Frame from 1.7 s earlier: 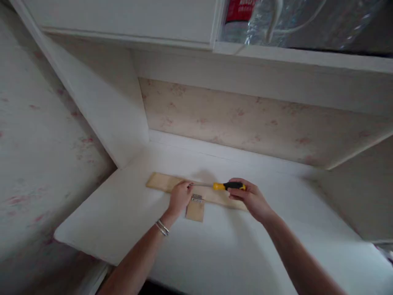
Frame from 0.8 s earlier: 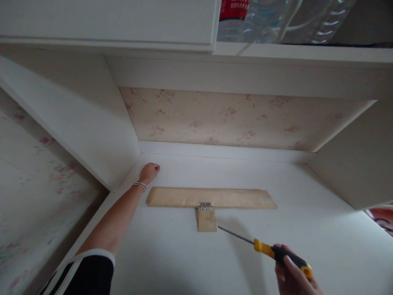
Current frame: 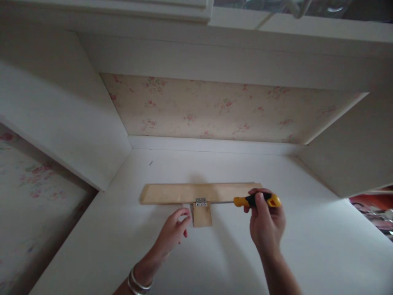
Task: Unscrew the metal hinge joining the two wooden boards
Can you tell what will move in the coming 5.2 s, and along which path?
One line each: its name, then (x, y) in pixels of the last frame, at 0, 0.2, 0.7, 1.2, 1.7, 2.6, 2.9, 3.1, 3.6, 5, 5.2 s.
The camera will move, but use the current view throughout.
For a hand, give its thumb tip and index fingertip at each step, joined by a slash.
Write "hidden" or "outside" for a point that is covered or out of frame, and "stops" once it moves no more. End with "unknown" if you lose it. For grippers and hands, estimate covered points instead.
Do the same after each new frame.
yellow and black screwdriver: (242, 202) (232, 199) (225, 200) (223, 202) (215, 196) (210, 194) (209, 194) stops
left hand: (192, 218)/(191, 214) (195, 214)/(194, 208) (200, 205)/(199, 211) (198, 206)/(198, 212) (198, 207)/(199, 214) (198, 208)/(199, 214) stops
right hand: (258, 194)/(257, 192) (242, 192)/(243, 190) (232, 193)/(234, 190) (229, 195)/(232, 192) (215, 190)/(219, 182) (211, 188)/(215, 181) (210, 191)/(210, 180) (209, 184)/(217, 180) (208, 189)/(205, 175) (206, 193)/(206, 180) (206, 188)/(209, 180)

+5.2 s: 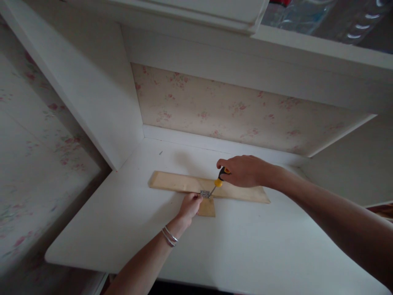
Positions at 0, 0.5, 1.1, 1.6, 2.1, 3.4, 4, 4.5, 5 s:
right hand: (220, 175)/(221, 170) (218, 174)/(224, 169) (217, 174)/(224, 169) (220, 177)/(219, 168) (218, 174)/(224, 171) (218, 175)/(214, 166) (219, 177)/(210, 166) (218, 172)/(214, 169) (218, 177)/(218, 172)

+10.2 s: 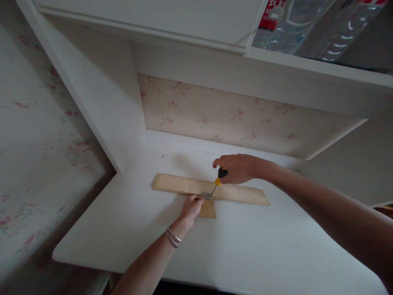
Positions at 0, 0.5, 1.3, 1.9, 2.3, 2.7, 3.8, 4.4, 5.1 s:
yellow and black screwdriver: (219, 180) (220, 180) (218, 180) (218, 182) (220, 183) (221, 183) (253, 213) (246, 213) (247, 210)
left hand: (204, 200)/(204, 204) (205, 200)/(204, 204) (204, 201)/(204, 204) (204, 200)/(204, 205) (204, 200)/(204, 205) (203, 201)/(202, 203) (211, 195)/(212, 200) (215, 196)/(210, 196) (215, 191)/(211, 194)
right hand: (220, 180)/(214, 168) (217, 172)/(222, 168) (218, 172)/(220, 172) (220, 179)/(217, 174) (227, 179)/(221, 178) (230, 180)/(223, 180) (268, 218)/(266, 213) (259, 219)/(258, 213) (262, 217)/(261, 211)

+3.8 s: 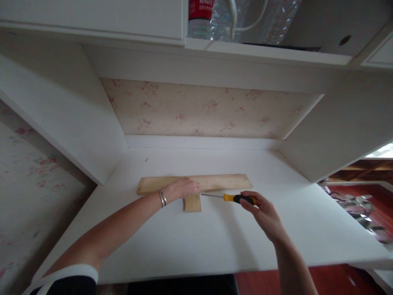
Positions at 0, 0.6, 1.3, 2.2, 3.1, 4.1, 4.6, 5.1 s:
yellow and black screwdriver: (230, 197) (225, 199) (226, 196) (222, 197) (222, 204) (225, 180) (196, 172) (195, 173)
left hand: (193, 188)/(195, 193) (196, 189)/(194, 190) (197, 184)/(195, 187) (197, 180)/(195, 185) (148, 163)/(147, 165) (155, 173)/(156, 173) (185, 196)/(186, 192) (187, 195)/(188, 193)
right hand: (242, 199)/(242, 195) (236, 201)/(236, 196) (237, 199)/(239, 194) (233, 198)/(234, 194) (236, 207)/(237, 202) (243, 164)/(236, 165) (203, 154)/(202, 161) (200, 155)/(201, 162)

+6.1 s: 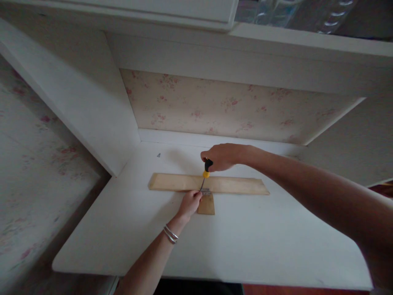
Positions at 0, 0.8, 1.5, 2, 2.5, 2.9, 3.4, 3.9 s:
right hand: (207, 172)/(206, 163) (206, 172)/(205, 164) (204, 172)/(202, 159) (202, 166)/(209, 164) (204, 171)/(205, 160) (201, 166)/(210, 159) (204, 167)/(207, 162) (203, 172)/(208, 164)

